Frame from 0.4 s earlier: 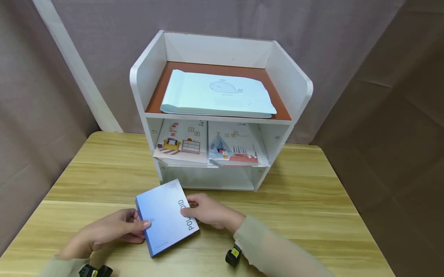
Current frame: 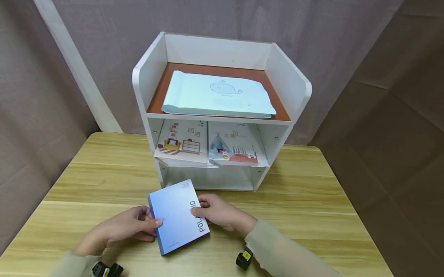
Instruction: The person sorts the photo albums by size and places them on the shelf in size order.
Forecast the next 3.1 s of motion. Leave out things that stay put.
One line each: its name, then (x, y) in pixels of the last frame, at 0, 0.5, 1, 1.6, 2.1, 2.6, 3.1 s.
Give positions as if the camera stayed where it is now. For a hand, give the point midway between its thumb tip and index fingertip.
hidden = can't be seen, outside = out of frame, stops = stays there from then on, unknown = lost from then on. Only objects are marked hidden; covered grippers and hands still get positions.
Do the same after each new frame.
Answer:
small blue Polaroid photo album: (179, 216) (185, 206) (190, 201) (194, 190) (192, 189) (191, 186) (188, 180)
left hand: (166, 220) (176, 210) (184, 208) (189, 205) (186, 202) (183, 198) (180, 194)
right hand: (198, 207) (206, 199) (212, 193) (216, 188) (212, 191) (208, 203) (206, 196)

